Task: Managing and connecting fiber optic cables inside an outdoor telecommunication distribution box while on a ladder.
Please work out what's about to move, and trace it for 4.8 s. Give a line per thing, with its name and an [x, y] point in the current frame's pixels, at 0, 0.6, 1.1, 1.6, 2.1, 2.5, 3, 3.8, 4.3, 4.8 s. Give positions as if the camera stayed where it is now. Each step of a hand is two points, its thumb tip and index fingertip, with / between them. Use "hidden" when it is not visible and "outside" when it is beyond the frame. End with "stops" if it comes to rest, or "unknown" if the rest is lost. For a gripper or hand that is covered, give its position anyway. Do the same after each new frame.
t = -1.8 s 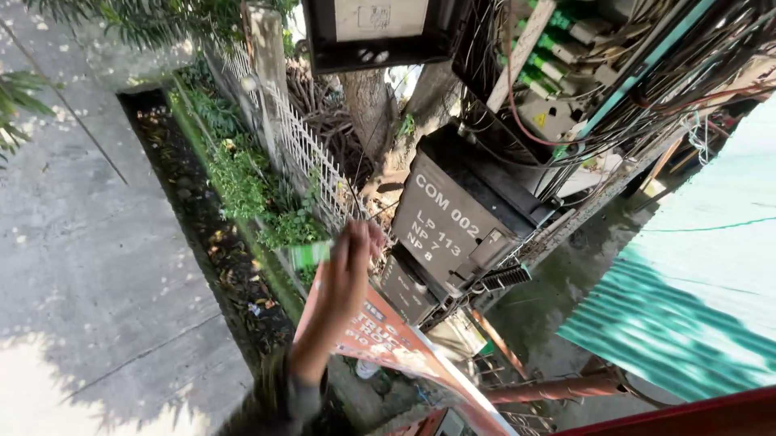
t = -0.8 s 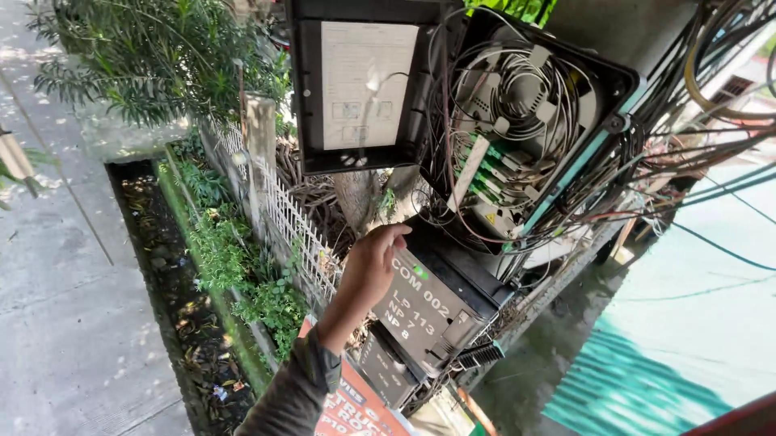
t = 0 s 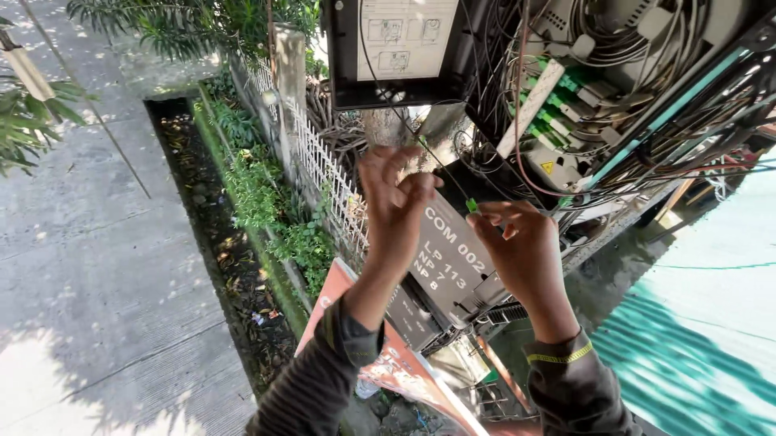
thin fiber optic cable with green and white connector: [474, 208] [458, 200] [419, 225] [449, 197] [542, 104] [523, 130] [527, 142] [501, 153] [493, 154] [504, 157]
left hand: [429, 174]/[418, 147] [446, 180]/[460, 184] [428, 227]/[432, 220] [435, 208]/[433, 196] [525, 114]/[531, 109] [516, 138]/[517, 135] [511, 154]/[518, 146] [490, 164]/[493, 157] [487, 168]/[490, 162] [493, 170]/[495, 166]
right hand: [474, 221]/[478, 211] [548, 237]/[543, 223] [624, 174]/[638, 168] [632, 168]/[643, 154] [626, 176]/[633, 168] [618, 162]/[622, 160] [649, 169]/[649, 155] [633, 149]/[633, 130] [636, 135]/[640, 134] [627, 126]/[622, 123]

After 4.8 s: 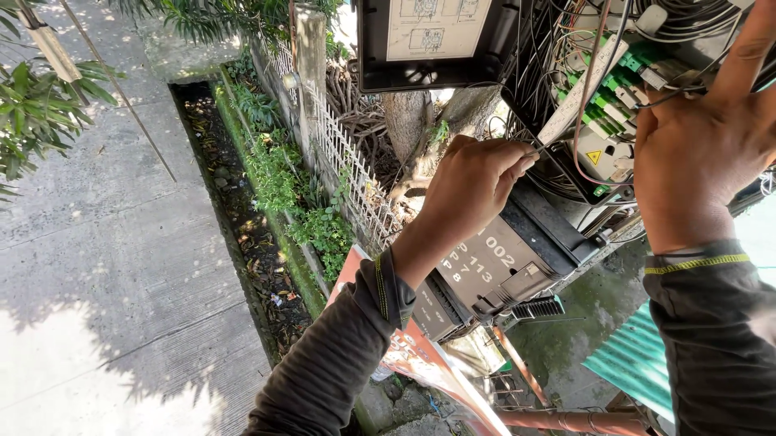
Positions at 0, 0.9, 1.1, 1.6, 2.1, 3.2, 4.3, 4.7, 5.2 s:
thin fiber optic cable with green and white connector: [540, 149] [533, 145] [532, 146] [530, 146] [533, 149] [530, 140] [553, 175] [611, 173] [470, 118]
left hand: [527, 163]/[529, 158] [524, 162]/[525, 155] [523, 160]/[523, 154] [521, 159]/[522, 155] [524, 160]/[525, 155] [522, 153]/[525, 146] [535, 175]/[547, 164] [595, 207]/[604, 195] [455, 127]/[462, 132]
right hand: [676, 117]/[671, 114] [667, 86]/[670, 87] [668, 110]/[664, 109] [669, 113]/[667, 110] [677, 99]/[698, 28] [701, 83]/[680, 84] [743, 184]/[737, 153] [635, 213]/[621, 184] [617, 142]/[622, 118]

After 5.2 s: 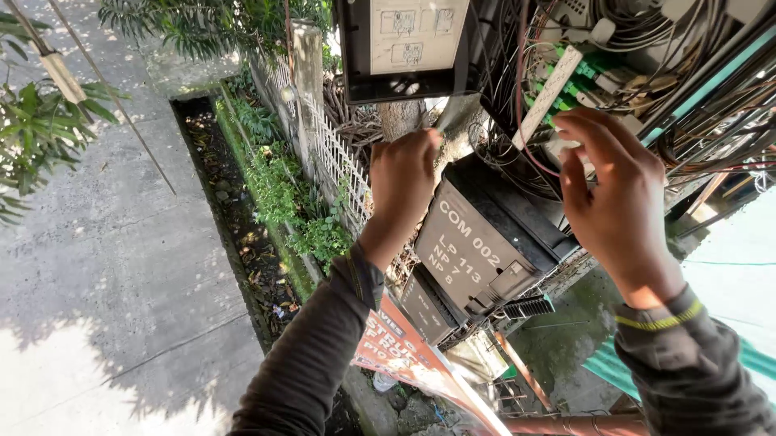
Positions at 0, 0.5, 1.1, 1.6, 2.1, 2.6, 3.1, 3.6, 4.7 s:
thin fiber optic cable with green and white connector: [446, 131] [595, 119] [593, 157] [604, 158] [606, 156] [606, 161] [598, 171] [596, 186] [608, 137]
left hand: [432, 139]/[440, 144] [575, 123]/[587, 115] [582, 161]/[573, 147] [567, 105]/[559, 96] [569, 104]/[555, 108] [565, 106]/[561, 111] [562, 108]/[556, 113] [568, 113]/[570, 104] [559, 118]/[595, 76]
right hand: [570, 149]/[569, 127] [600, 135]/[612, 125] [600, 158]/[610, 154] [632, 160]/[646, 161] [629, 161]/[641, 156] [630, 166]/[642, 162] [618, 185]/[623, 170] [612, 153]/[613, 148] [635, 140]/[636, 123]

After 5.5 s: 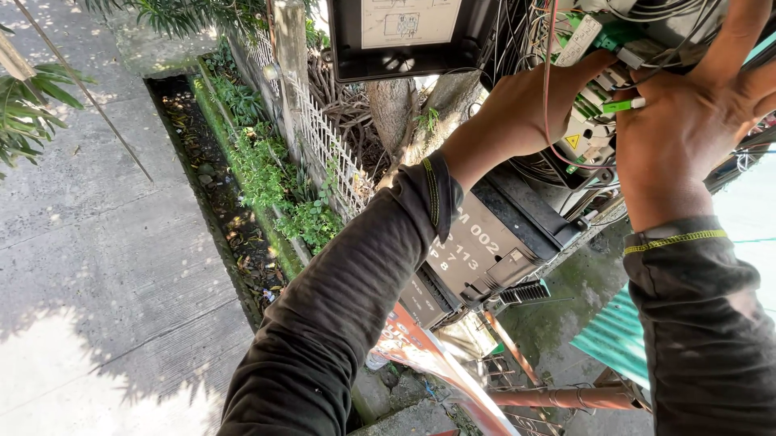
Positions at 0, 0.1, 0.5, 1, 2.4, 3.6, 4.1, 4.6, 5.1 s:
thin fiber optic cable with green and white connector: [623, 105] [622, 106] [617, 111] [616, 113] [628, 115] [647, 216] [630, 185] [626, 163] [625, 153]
left hand: [561, 107]/[613, 44] [562, 105]/[612, 45] [555, 107]/[614, 45] [556, 112]/[614, 48] [569, 98]/[614, 50] [473, 159]/[493, 121] [478, 267]/[490, 247] [442, 322]/[453, 303] [421, 332]/[432, 317]
right hand: [641, 118]/[645, 97] [649, 116]/[648, 96] [648, 114]/[646, 104] [655, 118]/[648, 114] [662, 116]/[647, 110] [695, 179]/[659, 164] [667, 197]/[672, 178] [688, 178]/[683, 174] [679, 175]/[676, 173]

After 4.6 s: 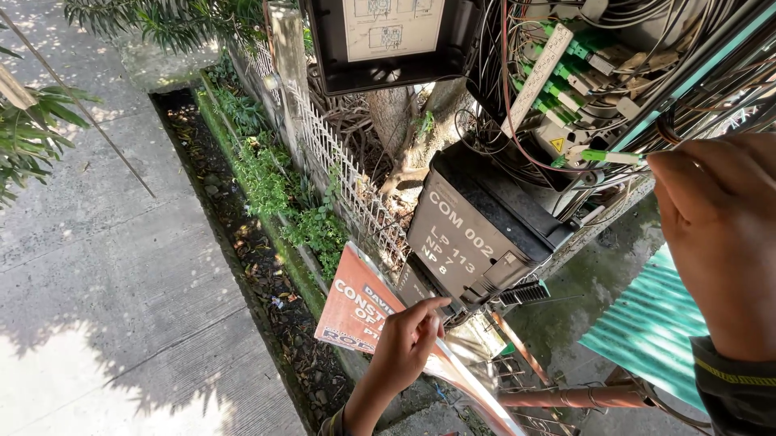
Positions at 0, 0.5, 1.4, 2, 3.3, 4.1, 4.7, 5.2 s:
thin fiber optic cable with green and white connector: [610, 157] [610, 148] [568, 226] [532, 216] [454, 215] [455, 213] [472, 211] [481, 217]
left hand: [438, 320]/[449, 301] [419, 330]/[429, 315] [456, 350]/[468, 337] [535, 249]/[553, 236] [467, 230]/[489, 233] [468, 228]/[489, 236] [487, 228]/[508, 233] [500, 234]/[523, 234]
right hand: [671, 171]/[666, 167] [663, 168]/[660, 166] [618, 244]/[620, 248] [579, 228]/[587, 229] [630, 142]/[631, 140] [623, 120]/[627, 116] stops

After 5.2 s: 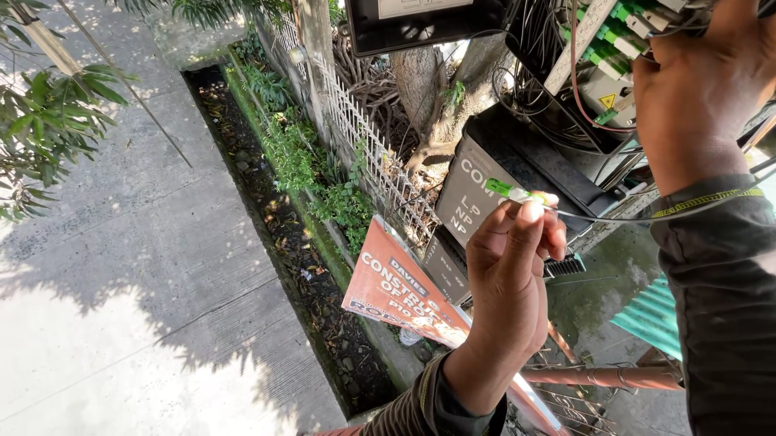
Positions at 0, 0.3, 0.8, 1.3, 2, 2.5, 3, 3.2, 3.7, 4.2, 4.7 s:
thin fiber optic cable with green and white connector: [510, 191] [522, 191] [517, 191] [516, 184] [522, 157] [514, 159] [595, 195] [599, 197] [685, 218] [689, 255] [668, 250]
left hand: [531, 208]/[555, 209] [541, 210]/[559, 209] [537, 210]/[559, 207] [537, 201]/[559, 199] [545, 174]/[555, 197] [543, 174]/[550, 196] [611, 213]/[622, 227] [617, 218]/[625, 224] [516, 117]/[515, 112] [577, 58]/[590, 64] [587, 51]/[595, 68]
right hand: [664, 95]/[668, 87] [652, 87]/[657, 81] [652, 90]/[658, 82] [659, 79]/[663, 48] [665, 126]/[665, 120] [659, 178]/[661, 149] [619, 234]/[625, 224] [623, 223]/[634, 209] [711, 241]/[718, 229] [709, 274]/[718, 266] [687, 262]/[691, 261]

